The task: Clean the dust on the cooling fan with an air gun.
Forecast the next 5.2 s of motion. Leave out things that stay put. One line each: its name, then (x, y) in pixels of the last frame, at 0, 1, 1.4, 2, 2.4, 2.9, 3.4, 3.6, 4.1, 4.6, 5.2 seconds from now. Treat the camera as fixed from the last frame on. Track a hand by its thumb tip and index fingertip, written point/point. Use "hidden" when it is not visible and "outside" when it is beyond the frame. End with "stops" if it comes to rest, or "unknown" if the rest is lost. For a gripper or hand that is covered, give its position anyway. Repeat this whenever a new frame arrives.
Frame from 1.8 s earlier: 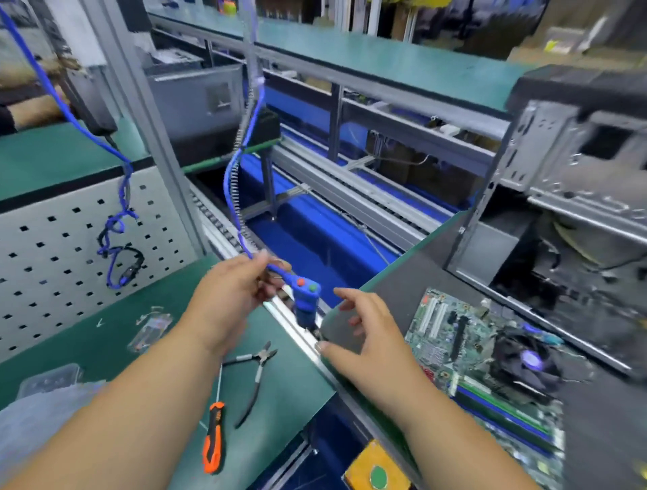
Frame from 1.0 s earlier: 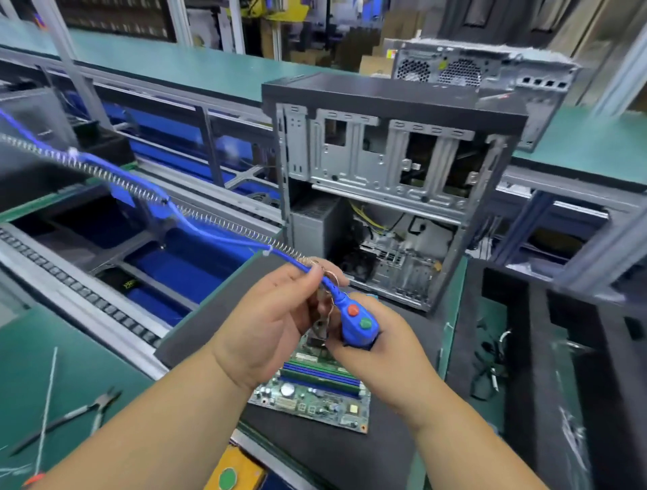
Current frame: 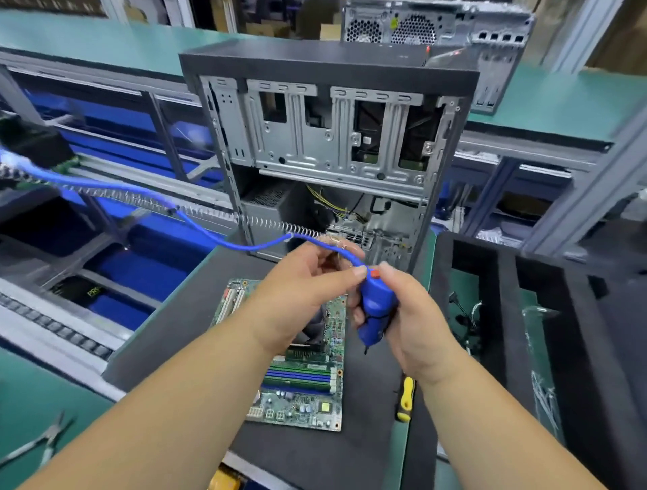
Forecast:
blue electric screwdriver: (375, 303) (338, 272) (340, 274) (335, 272) (336, 272) (338, 272) (340, 277) (347, 277) (342, 275) (337, 270) (338, 264)
left hand: (362, 277)/(361, 262) (324, 355)/(324, 294) (325, 355)/(324, 292) (325, 353)/(324, 294) (325, 354)/(325, 295) (327, 356)/(326, 299) (329, 357)/(328, 296) (328, 357)/(328, 292) (329, 356)/(329, 296) (329, 350)/(328, 298) (328, 349)/(330, 291)
right hand: (374, 267)/(352, 299) (345, 241)/(325, 269) (347, 246)/(329, 271) (337, 247)/(323, 271) (332, 249)/(324, 277) (335, 248)/(328, 277) (338, 253)/(329, 273) (347, 250)/(336, 264) (342, 247)/(335, 263) (333, 245)/(329, 258) (336, 235)/(331, 263)

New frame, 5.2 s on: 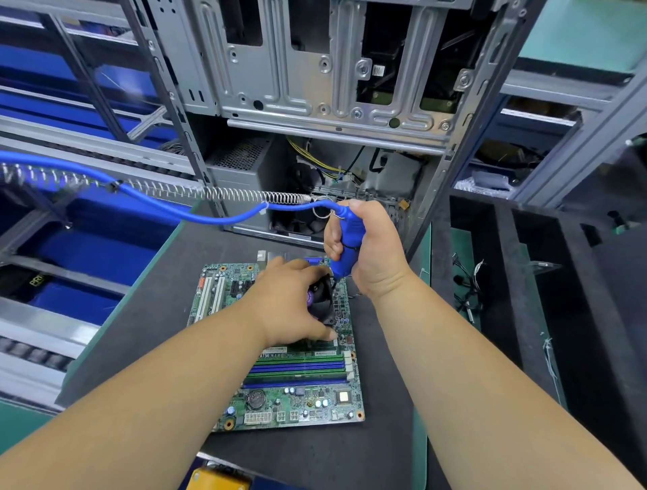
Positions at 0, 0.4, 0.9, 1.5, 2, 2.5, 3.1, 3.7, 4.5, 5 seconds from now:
blue electric screwdriver: (348, 240) (343, 249) (355, 242) (356, 259) (368, 268) (370, 291) (367, 292) (391, 274) (441, 254) (423, 278)
left hand: (337, 336)/(329, 268) (334, 344)/(324, 275) (333, 344)/(321, 273) (337, 344)/(326, 272) (335, 345)/(326, 276) (335, 344)/(327, 275) (335, 344)/(327, 276) (341, 352)/(339, 273) (350, 317)/(356, 292) (333, 323)/(334, 320)
right hand: (345, 204)/(338, 240) (339, 219)/(340, 243) (354, 200)/(338, 221) (356, 223)/(342, 242) (374, 233)/(357, 251) (377, 257)/(357, 286) (372, 259)/(355, 281) (411, 233)/(385, 264) (493, 204)/(459, 233) (461, 230)/(432, 258)

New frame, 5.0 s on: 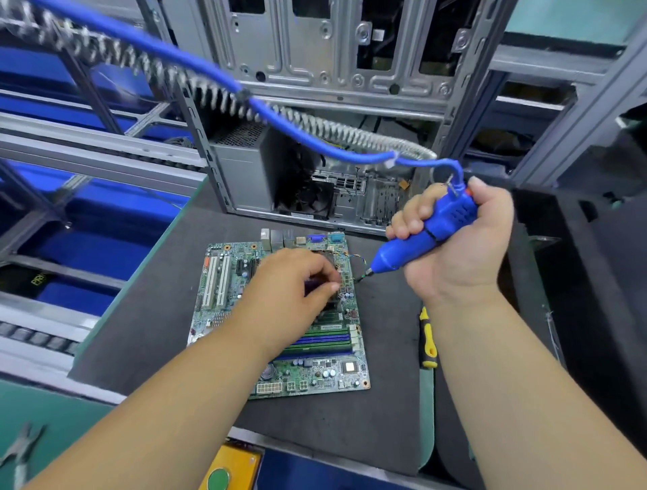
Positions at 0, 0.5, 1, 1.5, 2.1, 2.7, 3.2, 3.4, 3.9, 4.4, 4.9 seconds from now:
blue electric screwdriver: (427, 232) (395, 251) (389, 252) (371, 252) (374, 253) (372, 247) (374, 236) (386, 226) (388, 222) (381, 223) (370, 231)
left hand: (340, 289)/(341, 284) (349, 307)/(340, 284) (347, 304)/(338, 288) (344, 310)/(340, 264) (351, 314)/(333, 264) (348, 310)/(332, 256) (342, 304)/(327, 241) (338, 304)/(324, 241) (341, 319)/(335, 251) (342, 323)/(337, 252) (358, 290)/(336, 252)
right hand: (463, 182)/(435, 212) (415, 209)/(392, 231) (403, 212)/(381, 239) (372, 213)/(357, 240) (372, 217)/(360, 250) (368, 216)/(364, 238) (377, 192)/(359, 221) (393, 179)/(375, 210) (400, 177)/(380, 210) (387, 180)/(369, 211) (369, 190)/(357, 216)

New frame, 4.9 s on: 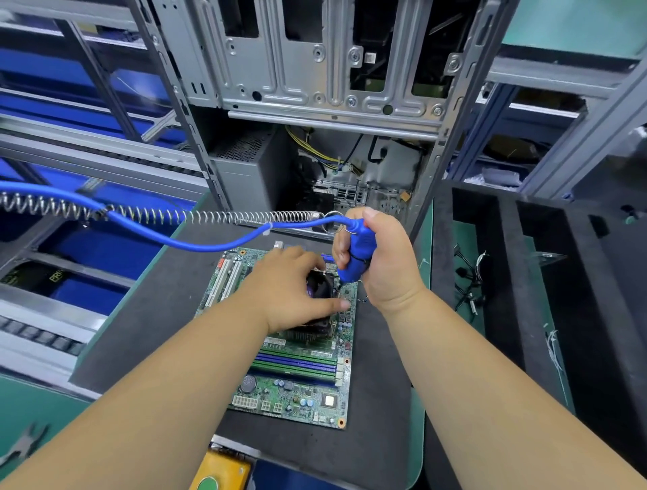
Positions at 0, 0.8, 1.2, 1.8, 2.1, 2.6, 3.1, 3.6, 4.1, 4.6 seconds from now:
blue electric screwdriver: (358, 253) (361, 243) (355, 240) (353, 248) (354, 249) (359, 249) (359, 251) (351, 253) (358, 253) (373, 248)
left hand: (349, 307)/(330, 266) (332, 331)/(334, 277) (332, 332)/(330, 284) (334, 328)/(333, 286) (332, 330)/(330, 282) (334, 329)/(334, 279) (333, 334)/(332, 284) (332, 337)/(331, 284) (328, 341)/(334, 281) (329, 349)/(340, 281)
right hand: (357, 212)/(346, 237) (354, 201)/(347, 236) (367, 202)/(350, 236) (354, 206)/(341, 245) (355, 207)/(342, 243) (361, 213)/(350, 240) (357, 216)/(348, 246) (347, 212)/(341, 243) (361, 208)/(343, 238) (370, 193)/(360, 230)

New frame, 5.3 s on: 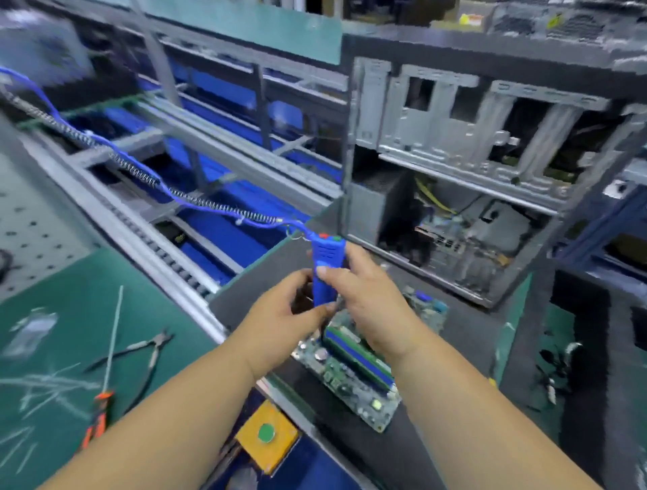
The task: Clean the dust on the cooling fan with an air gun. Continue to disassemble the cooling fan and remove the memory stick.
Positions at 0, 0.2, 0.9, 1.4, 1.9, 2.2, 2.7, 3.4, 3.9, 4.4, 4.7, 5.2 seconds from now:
blue electric screwdriver: (327, 271) (245, 292) (105, 332) (93, 337) (93, 337) (93, 337) (93, 337) hidden hidden hidden hidden hidden
green motherboard with cooling fan: (369, 349) (369, 349) (369, 349) (369, 349) (369, 349) (351, 334) (348, 333) stops
yellow and black screwdriver: (474, 398) (474, 398) (474, 398) (474, 398) hidden hidden hidden (485, 410) (520, 365) (469, 317) (462, 314) (448, 311)
left hand: (336, 307)/(336, 283) (254, 316)/(249, 300) (96, 347)/(84, 339) (147, 312)/(143, 298) (347, 338)/(347, 306) (385, 355)/(351, 285) (377, 357)/(347, 293) (406, 337)/(375, 267) (400, 346)/(406, 285) (414, 352)/(424, 302) (417, 352)/(418, 305) (420, 342)/(414, 301)
right hand: (318, 274)/(311, 252) (270, 282)/(278, 254) (139, 279)/(141, 270) (209, 286)/(206, 278) (437, 339)/(441, 328) (381, 343)/(422, 287) (383, 343)/(405, 296) (480, 380)/(512, 381) (522, 368)/(530, 372) (468, 300)/(476, 315) (459, 296)/(471, 312) (435, 291)/(461, 303)

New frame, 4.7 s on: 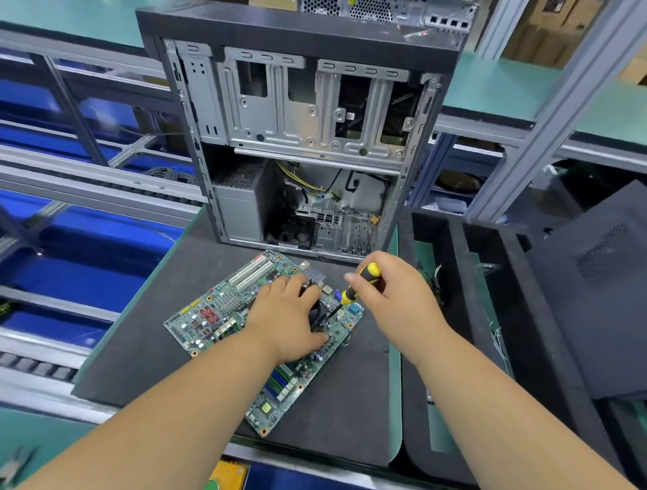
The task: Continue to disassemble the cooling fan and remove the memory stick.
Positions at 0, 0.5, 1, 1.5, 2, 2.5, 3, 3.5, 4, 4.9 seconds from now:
yellow and black screwdriver: (354, 289) (338, 290) (333, 292) (344, 301) (337, 315) (333, 306) (335, 304) (322, 312) (356, 304) (323, 292)
left hand: (330, 332)/(318, 289) (329, 322)/(313, 286) (331, 321)/(313, 287) (323, 323)/(314, 289) (324, 322)/(311, 296) (326, 321)/(311, 294) (324, 320)/(310, 295) (320, 320)/(312, 293) (322, 321)/(311, 297) (326, 319)/(311, 288)
right hand: (347, 273)/(361, 283) (326, 276)/(350, 277) (335, 278)/(342, 272) (370, 291)/(361, 300) (346, 297)/(367, 300) (353, 283)/(348, 290) (340, 295)/(361, 309) (349, 282)/(351, 292) (348, 312)/(361, 322) (323, 273)/(328, 262)

